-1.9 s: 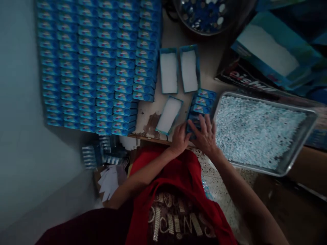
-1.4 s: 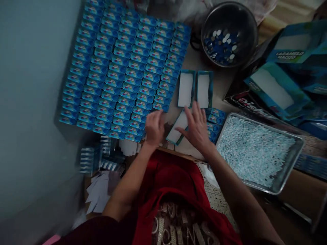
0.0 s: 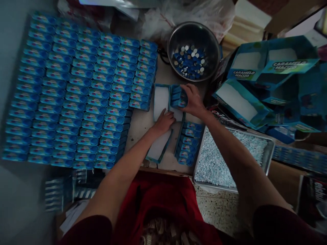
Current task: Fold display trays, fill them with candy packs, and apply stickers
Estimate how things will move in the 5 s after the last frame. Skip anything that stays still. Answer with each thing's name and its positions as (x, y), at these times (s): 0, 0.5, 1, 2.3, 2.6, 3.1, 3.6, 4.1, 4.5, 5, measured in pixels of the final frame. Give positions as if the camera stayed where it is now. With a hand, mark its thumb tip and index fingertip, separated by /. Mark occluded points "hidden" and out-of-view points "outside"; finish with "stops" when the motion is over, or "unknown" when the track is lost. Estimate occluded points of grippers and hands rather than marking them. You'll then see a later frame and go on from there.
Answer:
teal display tray: (161, 101) (161, 101) (161, 101) (161, 101) (161, 101) (161, 101) (157, 112) (159, 112) stops
bunch of blue candy packs: (179, 97) (178, 93) (180, 89) stops
bunch of blue candy packs: (141, 98) (141, 98) (139, 98) (176, 109) stops
bunch of blue candy packs: (145, 73) (145, 73) (145, 73) (145, 73) (145, 73) (143, 79) (159, 97) (159, 94) stops
bunch of blue candy packs: (148, 51) (148, 51) (148, 51) (148, 51) (148, 51) (148, 51) (148, 51) (147, 56) (156, 65) (157, 119)
left hand: (171, 122)/(175, 123) (174, 121)/(178, 121) (165, 131)/(171, 126) (159, 128)/(162, 125) (160, 130)/(162, 124) (159, 127)/(163, 125) (159, 127)/(163, 126) (159, 127)/(164, 126) (160, 128)/(163, 124) (161, 134)/(146, 119)
right hand: (175, 106)/(181, 86) (155, 99)/(164, 79) (138, 110)/(130, 90) (169, 119)/(173, 99) (137, 84)/(143, 61) (142, 87)/(140, 61) (162, 107)/(159, 86) (146, 67)/(144, 34) (146, 84)/(167, 39) (157, 127)/(151, 110)

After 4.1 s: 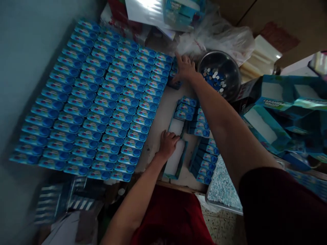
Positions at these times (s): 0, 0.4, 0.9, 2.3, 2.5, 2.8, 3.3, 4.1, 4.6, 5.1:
teal display tray: (178, 124) (178, 124) (181, 125) (182, 118) stops
bunch of blue candy packs: (176, 72) (201, 88) (180, 133) (181, 126) stops
bunch of blue candy packs: hidden hidden (123, 167) (127, 170) (127, 167) (128, 194) (182, 154) stops
bunch of blue candy packs: hidden hidden (134, 144) (134, 144) (134, 144) (134, 144) (134, 144) (136, 144) (134, 142) (141, 170)
left hand: (177, 140)/(180, 139) (178, 141)/(181, 137) (179, 148)/(167, 131) (124, 171)/(128, 162) (123, 170)/(126, 164) (117, 206)/(114, 202) (165, 163)/(167, 151) (143, 189)/(142, 179) (136, 187)/(137, 181) (126, 188)/(131, 181)
right hand: (173, 82)/(178, 54) (188, 103)/(220, 68) (178, 141)/(175, 123) (126, 179)/(127, 161) (123, 173)/(123, 156) (130, 198)/(126, 180) (179, 161)/(185, 142) (129, 157)/(128, 141) (133, 150)/(129, 132) (139, 184)/(136, 166)

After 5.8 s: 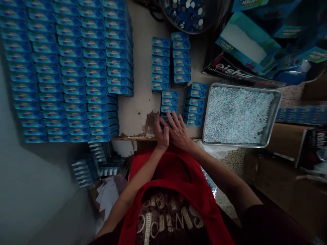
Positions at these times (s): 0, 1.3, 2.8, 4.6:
teal display tray: (160, 67) (160, 67) (160, 67) (175, 31)
teal display tray: (181, 61) (181, 61) (187, 61) (214, 96)
teal display tray filled with candy packs: (195, 104) (207, 106) (201, 103) (201, 103)
bunch of blue candy packs: (180, 44) (180, 44) (193, 37) (220, 72)
bunch of blue candy packs: (182, 68) (182, 68) (182, 69) (226, 98)
bunch of blue candy packs: (161, 50) (161, 50) (161, 50) (195, 24)
bunch of blue candy packs: (160, 76) (160, 76) (160, 76) (157, 39)
left hand: (166, 127)/(161, 115) (215, 92)/(205, 84) (172, 77)/(169, 73) (173, 42)/(145, 14)
right hand: (166, 129)/(161, 119) (217, 117)/(210, 117) (196, 26)/(199, 28) outside/(211, 11)

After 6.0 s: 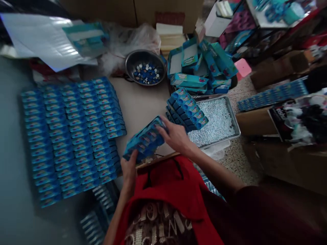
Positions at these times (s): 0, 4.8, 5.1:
teal display tray: (145, 142) (159, 41) (159, 41)
bunch of blue candy packs: (154, 133) (151, 15) (151, 15)
bunch of blue candy packs: (135, 149) (160, 31) (160, 31)
teal display tray: hidden (130, 111) (142, 132)
teal display tray: hidden (189, 95) (162, 128)
left hand: (133, 144)/(134, 141) (138, 103)/(136, 106) (149, 122)/(145, 122)
right hand: (157, 126)/(160, 118) (186, 98)/(182, 99) (176, 110)/(171, 105)

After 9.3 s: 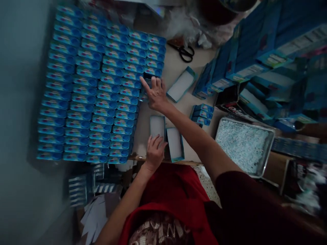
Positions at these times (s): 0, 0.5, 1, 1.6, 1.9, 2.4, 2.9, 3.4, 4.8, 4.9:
teal display tray: (181, 84) (181, 84) (181, 84) (180, 91) (173, 95) (171, 99) (171, 99) (171, 95) stops
teal display tray: (200, 120) (200, 120) (202, 128) (200, 125) stops
bunch of blue candy packs: (149, 87) (197, 144) (202, 134) (199, 133) stops
bunch of blue candy packs: (154, 64) (154, 64) (154, 64) (154, 64) (154, 66) (158, 68) (174, 81) stops
bunch of blue candy packs: hidden hidden hidden hidden hidden hidden (119, 152) (119, 152) (175, 148) (180, 143)
left hand: (164, 145)/(168, 145) (177, 150)/(177, 145) (199, 145)/(194, 132) (169, 105)/(170, 106) (166, 113)/(166, 115) (167, 114)/(168, 114) (166, 114)/(168, 115) (166, 146)/(171, 141) unknown
right hand: (148, 100)/(141, 77) (191, 151)/(189, 139) (195, 140)/(195, 128) (154, 80)/(161, 55) (148, 81)/(147, 60) (157, 81)/(157, 51) (171, 91)/(172, 66) (158, 111)/(162, 90) (175, 159)/(179, 135) (180, 151)/(182, 130)

